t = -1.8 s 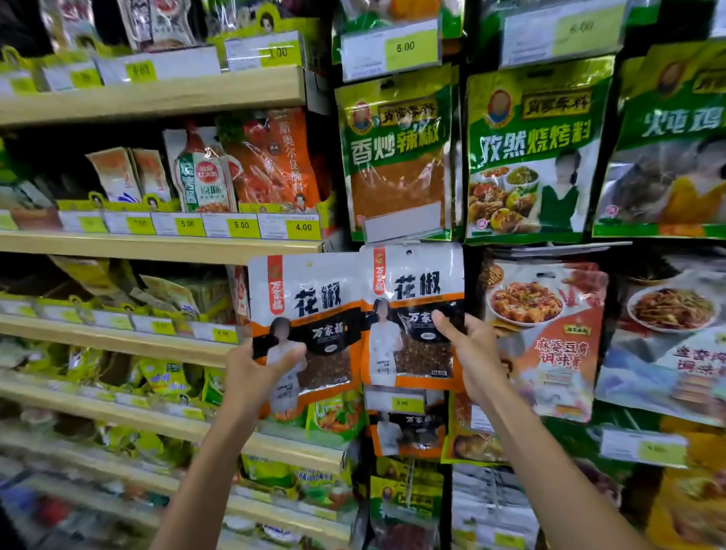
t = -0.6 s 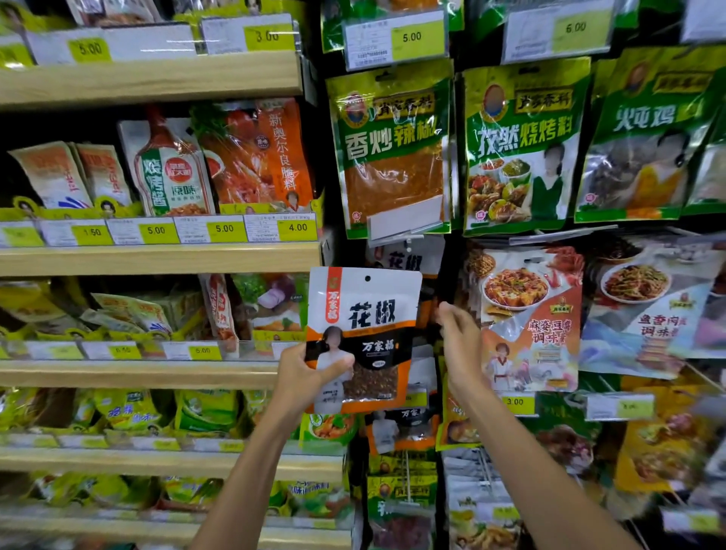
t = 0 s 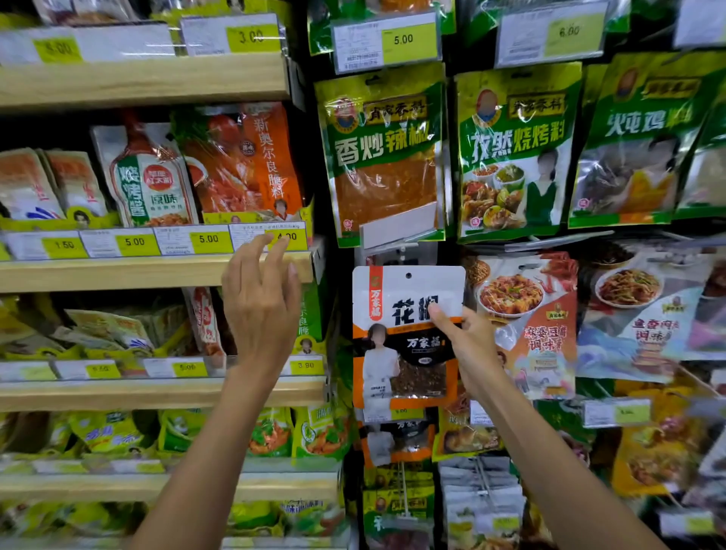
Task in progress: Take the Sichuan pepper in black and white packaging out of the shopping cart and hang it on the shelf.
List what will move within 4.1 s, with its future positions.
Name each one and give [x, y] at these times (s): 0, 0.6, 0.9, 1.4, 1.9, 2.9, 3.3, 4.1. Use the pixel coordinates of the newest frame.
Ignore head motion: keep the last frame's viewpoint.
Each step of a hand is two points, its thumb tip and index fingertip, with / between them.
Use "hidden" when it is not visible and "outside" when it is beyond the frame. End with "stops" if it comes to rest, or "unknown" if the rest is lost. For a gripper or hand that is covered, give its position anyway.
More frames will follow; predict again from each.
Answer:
black and white Sichuan pepper packet: [406, 337] [401, 311] [403, 318] [401, 309] [396, 291] hidden hidden hidden
left hand: [285, 259]/[278, 242] [286, 266]/[279, 248] [287, 266]/[280, 248] [287, 266]/[280, 248] [287, 270]/[281, 248] outside outside outside
right hand: [429, 303]/[425, 311] [423, 276]/[427, 293] [424, 279]/[428, 300] [418, 262]/[431, 282] [418, 266]/[428, 272] outside outside outside

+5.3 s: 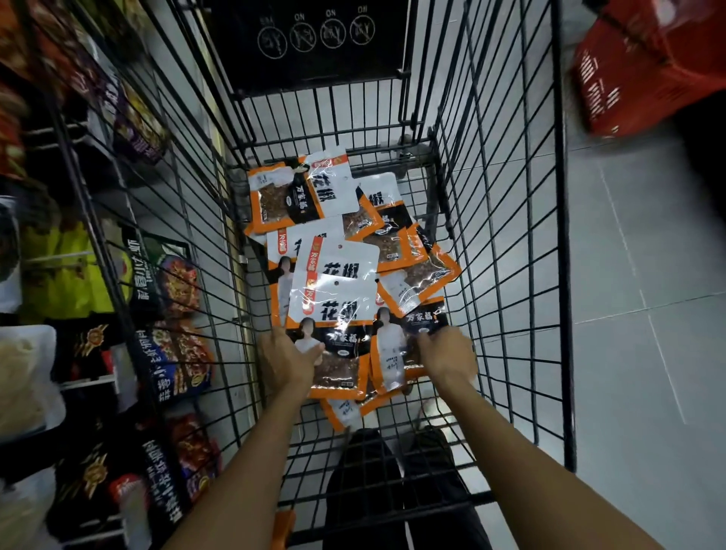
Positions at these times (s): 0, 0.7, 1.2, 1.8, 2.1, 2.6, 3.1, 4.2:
black and white Sichuan pepper packet: [408, 340] [417, 346] [434, 357] hidden hidden hidden hidden hidden
black and white Sichuan pepper packet: [330, 338] [331, 340] [294, 339] hidden hidden hidden hidden hidden
left hand: [322, 342]/[287, 333] [327, 344]/[307, 328] [293, 343]/[277, 359] unknown
right hand: [419, 332]/[427, 344] [407, 355]/[423, 354] [422, 363]/[436, 354] unknown

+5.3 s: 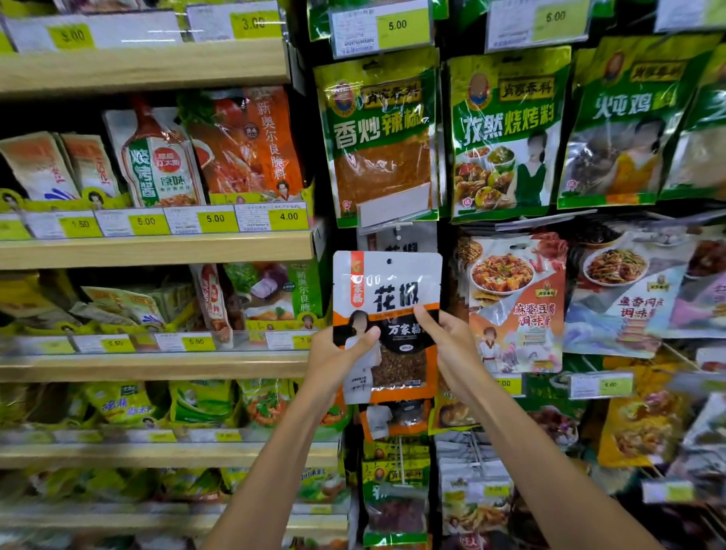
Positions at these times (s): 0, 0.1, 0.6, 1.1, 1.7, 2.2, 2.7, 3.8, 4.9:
black and white Sichuan pepper packet: [386, 327] [391, 325] [397, 300] [400, 294] [398, 275] [402, 264] stops
left hand: [381, 328]/[355, 345] [373, 313]/[362, 332] [290, 253]/[283, 231] [289, 246]/[283, 229] [290, 247]/[284, 230] [470, 369]/[476, 374] outside outside outside
right hand: [414, 306]/[402, 312] [419, 304]/[409, 312] [422, 277]/[413, 287] [423, 273]/[416, 283] [417, 260]/[424, 270] [585, 396]/[569, 403] outside outside outside

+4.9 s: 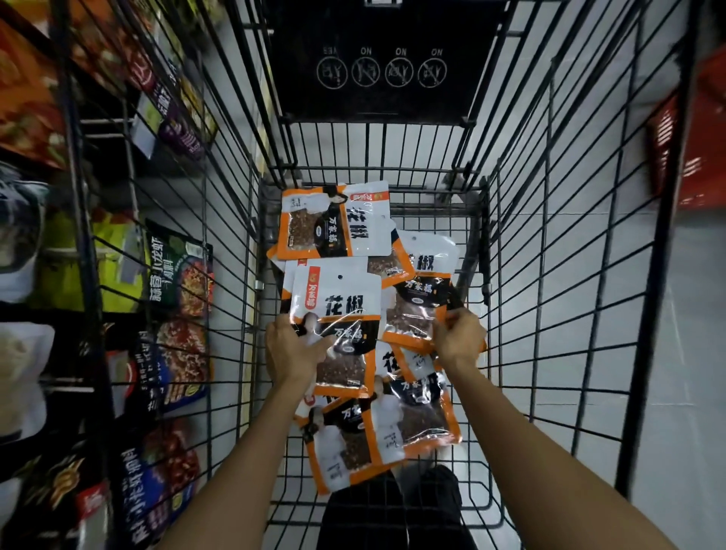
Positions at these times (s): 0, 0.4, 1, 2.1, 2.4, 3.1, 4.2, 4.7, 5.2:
black and white Sichuan pepper packet: [440, 344] [426, 353] [426, 355] hidden hidden hidden hidden hidden hidden
black and white Sichuan pepper packet: [335, 331] [327, 348] [337, 353] hidden hidden hidden hidden hidden hidden
left hand: [333, 336]/[296, 319] [327, 344]/[291, 329] [336, 354]/[316, 339] unknown
right hand: [435, 316]/[442, 317] [447, 395]/[448, 404] [424, 358]/[432, 361] unknown

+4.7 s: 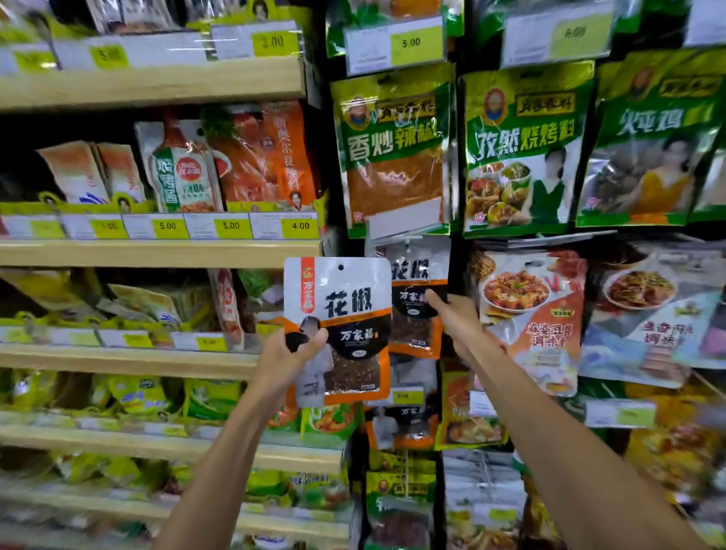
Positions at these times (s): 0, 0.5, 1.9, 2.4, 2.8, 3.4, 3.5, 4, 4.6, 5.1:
black and white Sichuan pepper packet: [411, 296] [405, 249] hidden hidden hidden hidden hidden hidden hidden hidden
black and white Sichuan pepper packet: [338, 330] [385, 332] [406, 291] [411, 275] stops
left hand: [329, 330]/[321, 332] [373, 330]/[367, 344] [301, 257]/[294, 237] [346, 292]/[350, 275] [556, 444]/[563, 455] outside outside outside outside outside
right hand: [427, 288]/[429, 292] [410, 317]/[401, 323] [423, 278]/[420, 292] [450, 315]/[463, 301] [693, 543]/[670, 548] outside outside outside outside outside

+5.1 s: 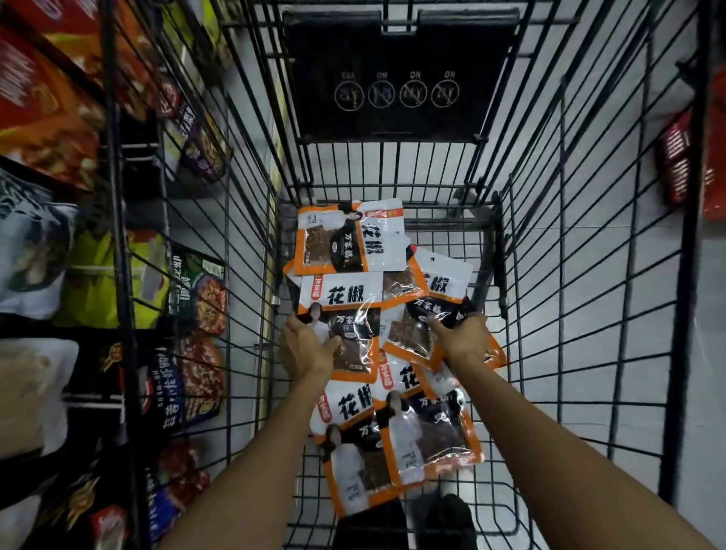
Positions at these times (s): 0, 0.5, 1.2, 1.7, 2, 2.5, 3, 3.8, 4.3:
black and white Sichuan pepper packet: [425, 310] [432, 309] [447, 341] [469, 368] [515, 471] hidden hidden hidden hidden
black and white Sichuan pepper packet: [339, 323] [344, 325] [344, 334] [313, 341] [198, 471] hidden hidden hidden hidden
left hand: [339, 337]/[294, 318] [343, 335]/[304, 319] [338, 335]/[322, 332] [302, 351]/[281, 355] [148, 547]/[122, 500] unknown
right hand: [428, 316]/[463, 320] [443, 322]/[448, 322] [444, 352]/[453, 350] [464, 370]/[473, 371] [507, 453]/[531, 446] unknown

